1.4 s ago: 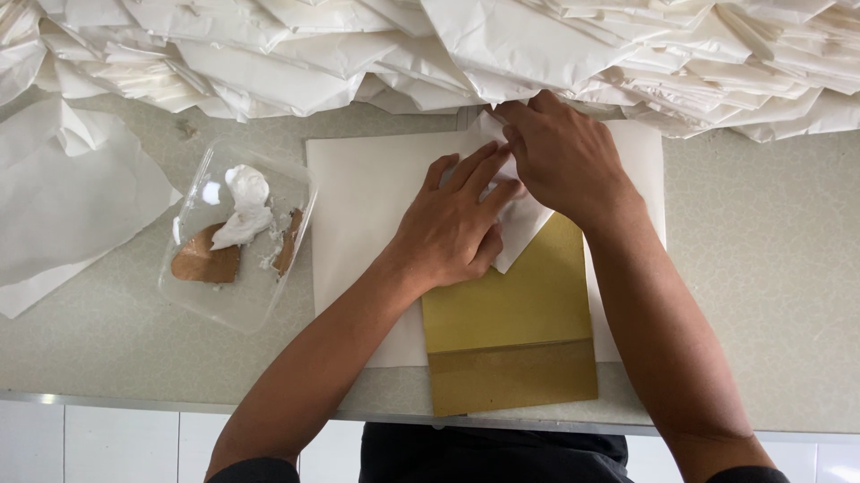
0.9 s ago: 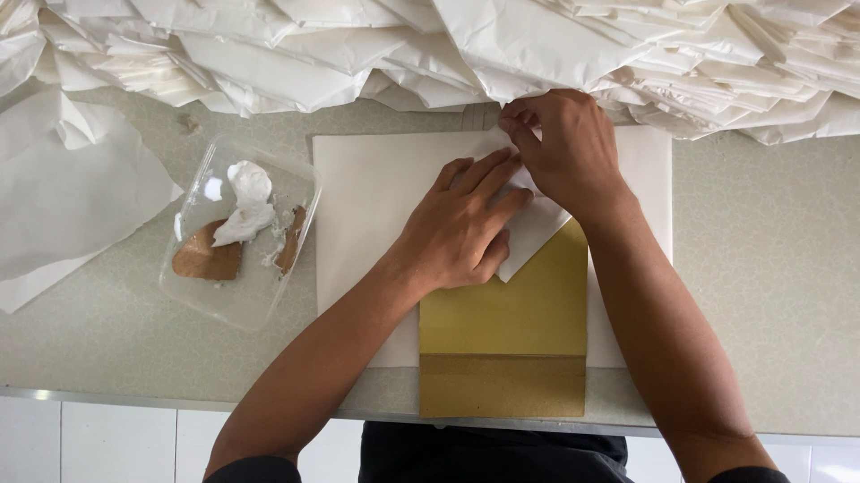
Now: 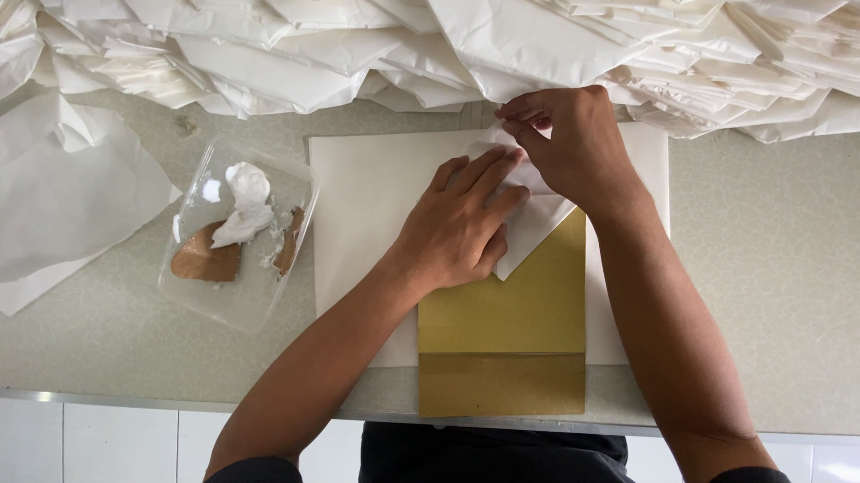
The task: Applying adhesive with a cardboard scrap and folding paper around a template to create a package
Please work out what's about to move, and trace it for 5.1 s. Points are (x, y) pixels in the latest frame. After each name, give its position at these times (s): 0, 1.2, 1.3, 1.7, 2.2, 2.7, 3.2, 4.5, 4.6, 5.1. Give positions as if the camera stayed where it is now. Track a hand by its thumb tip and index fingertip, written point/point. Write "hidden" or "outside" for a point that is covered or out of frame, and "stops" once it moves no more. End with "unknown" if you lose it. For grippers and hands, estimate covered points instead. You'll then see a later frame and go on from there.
left hand: (495, 227)/(519, 196) (499, 220)/(490, 161) (496, 222)/(494, 171) (499, 218)/(491, 196) (508, 212)/(486, 207) (505, 209)/(485, 205) (506, 214)/(502, 170) (509, 255)/(513, 155) (514, 265)/(513, 154) (529, 233)/(512, 154)
right hand: (504, 123)/(501, 114) (515, 179)/(505, 170) (514, 186)/(504, 176) (532, 198)/(531, 182) (534, 181)/(521, 165) (546, 179)/(537, 161) (528, 146)/(540, 136) (538, 257)/(536, 251) (576, 210)/(580, 206) (504, 263)/(523, 232)

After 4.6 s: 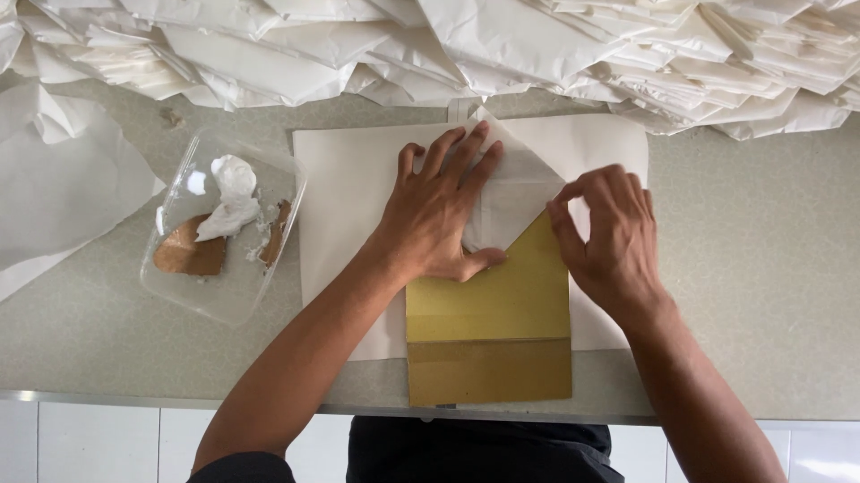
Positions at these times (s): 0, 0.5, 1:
left hand: (499, 259)/(498, 150) (513, 227)/(496, 150) (477, 185)/(493, 151)
right hand: (559, 205)/(563, 202) (489, 258)/(508, 227) (477, 268)/(473, 242)

